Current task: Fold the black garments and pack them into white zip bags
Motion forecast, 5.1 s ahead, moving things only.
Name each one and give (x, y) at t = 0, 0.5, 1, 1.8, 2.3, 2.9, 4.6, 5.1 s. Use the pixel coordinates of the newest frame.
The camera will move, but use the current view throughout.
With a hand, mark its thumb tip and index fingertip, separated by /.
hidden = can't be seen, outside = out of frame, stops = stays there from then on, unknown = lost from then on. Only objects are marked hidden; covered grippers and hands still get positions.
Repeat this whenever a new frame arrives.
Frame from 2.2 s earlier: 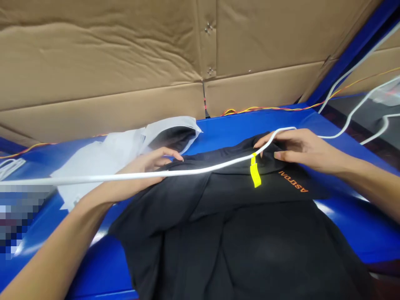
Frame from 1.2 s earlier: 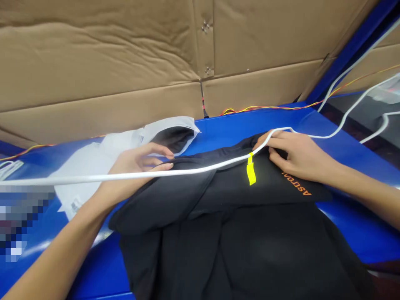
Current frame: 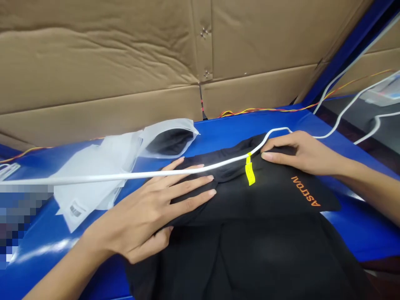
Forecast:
black garment with orange logo: (224, 195) (224, 204) (225, 208) (227, 219) (244, 216) (260, 217) (211, 193) (212, 209)
left hand: (170, 229)/(221, 198) (196, 195)/(198, 173) (199, 192)/(198, 175) (194, 187)/(183, 187) (196, 280)/(227, 221) (206, 272)/(235, 221) (187, 186)/(202, 203) (192, 210)/(215, 203)
right hand: (259, 158)/(264, 164) (260, 166)/(258, 166) (267, 167)/(270, 171) (267, 170)/(279, 176) (277, 174)/(270, 166) (286, 187)/(266, 174) (260, 192)/(237, 172) (260, 187)/(229, 176)

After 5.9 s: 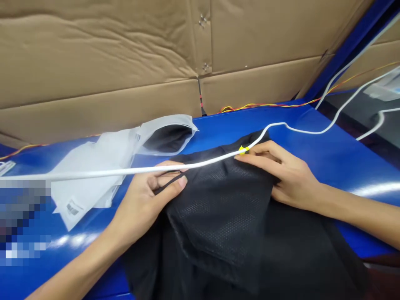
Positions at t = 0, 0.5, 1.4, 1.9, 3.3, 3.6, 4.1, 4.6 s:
black garment with orange logo: (219, 212) (223, 214) (227, 220) (227, 228) (234, 195) (236, 207) (230, 214) (224, 195)
left hand: (196, 180)/(191, 171) (190, 194)/(195, 172) (203, 236)/(233, 201) (213, 291)/(238, 210) (213, 215)/(232, 222) (217, 218)/(233, 224) (222, 225)/(230, 212) (191, 203)/(197, 202)
right hand: (262, 173)/(236, 164) (256, 171)/(238, 162) (260, 168)/(237, 174) (239, 186)/(240, 167) (249, 180)/(231, 158) (256, 194)/(228, 174) (246, 237)/(238, 211) (260, 205)/(251, 204)

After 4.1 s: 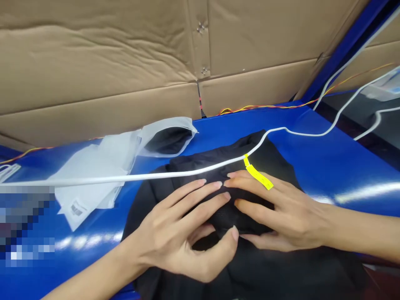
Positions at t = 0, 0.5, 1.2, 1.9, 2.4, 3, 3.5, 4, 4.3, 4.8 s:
black garment with orange logo: (228, 212) (223, 194) (228, 198) (227, 198) (227, 230) (227, 226) stops
white zip bag: (91, 183) (91, 183) (92, 173) (148, 142) (189, 169) (192, 158) (190, 159) (192, 158) (191, 157) (203, 161)
left hand: (220, 222)/(228, 210) (191, 201)/(196, 200) (138, 159)/(132, 145) (147, 165)/(166, 144) (174, 206)/(206, 193) (178, 189)/(207, 178) (188, 193)/(205, 181) (191, 190)/(196, 176) (187, 182)/(193, 174) (181, 186)/(196, 184)
right hand: (244, 234)/(236, 210) (257, 203)/(249, 202) (267, 195)/(252, 201) (264, 202)/(253, 203) (264, 220)/(248, 222) (249, 207)/(245, 217) stops

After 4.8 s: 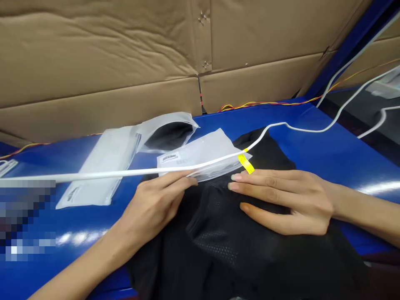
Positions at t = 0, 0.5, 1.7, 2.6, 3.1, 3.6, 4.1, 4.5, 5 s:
black garment with orange logo: (225, 223) (225, 231) (218, 217) (222, 216) (232, 194) (231, 193) (227, 185) stops
white zip bag: (203, 157) (208, 158) (208, 158) (220, 155) (218, 154) (216, 158) (212, 161) (213, 162) (212, 165)
left hand: (180, 182)/(196, 181) (188, 194)/(217, 177) (204, 197)/(224, 169) (190, 196)/(213, 175) (193, 194)/(223, 170) (193, 192)/(222, 174) (196, 201)/(216, 196) (192, 198)/(210, 197) (195, 205)/(211, 218)
right hand: (250, 204)/(245, 212) (248, 218)/(246, 231) (245, 199)/(230, 199) (255, 189)/(230, 187) (262, 175)/(242, 169) (255, 178)/(224, 179) (257, 176)/(226, 174) (254, 182)/(221, 185) (257, 181)/(228, 180)

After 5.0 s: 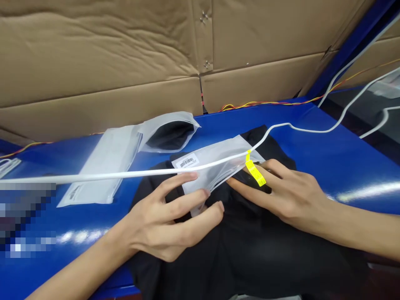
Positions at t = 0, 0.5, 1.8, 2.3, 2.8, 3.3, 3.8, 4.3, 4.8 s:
black garment with orange logo: (226, 185) (225, 183) (225, 189) (221, 184) (223, 179) (222, 179) (187, 147) (165, 126) (161, 123)
white zip bag: (214, 165) (213, 163) (219, 174) (218, 172) (219, 169) (220, 170) (184, 142) (164, 117) (161, 114)
left hand: (197, 205)/(213, 218) (203, 199)/(212, 209) (202, 208)/(222, 205) (197, 204)/(221, 196) (197, 193)/(223, 180) (199, 191)/(218, 175) (157, 164)/(185, 152) (146, 139)/(152, 115) (160, 140)/(145, 112)
right hand: (258, 182)/(230, 180) (270, 183)/(237, 172) (250, 193)/(233, 196) (245, 198)/(242, 196) (249, 199)/(238, 199) (246, 196)/(236, 200) (251, 200)/(238, 199) (245, 199)/(236, 198) (242, 200)/(234, 198)

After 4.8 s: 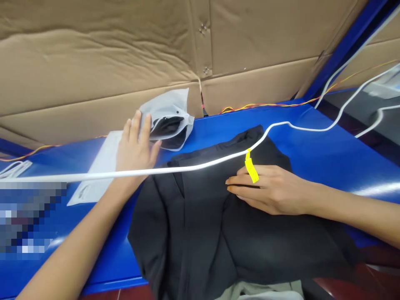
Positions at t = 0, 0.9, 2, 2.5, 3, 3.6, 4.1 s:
black garment with orange logo: (164, 125) (157, 120) stops
white zip bag: (164, 117) (155, 117) stops
black garment: (233, 235) (233, 230) (231, 234) (233, 253) (229, 208) (223, 191) (223, 194)
left hand: (163, 141)/(150, 116) (208, 294)/(207, 251) (201, 227)/(193, 234) (180, 253)/(173, 242) (187, 183)/(191, 172) (186, 168)/(181, 163) (183, 165)/(185, 162)
right hand: (240, 196)/(233, 194) (247, 219)/(247, 210) (260, 214)/(246, 217) (295, 252)/(287, 277) (267, 187)/(242, 167) (249, 159)/(252, 156) unknown

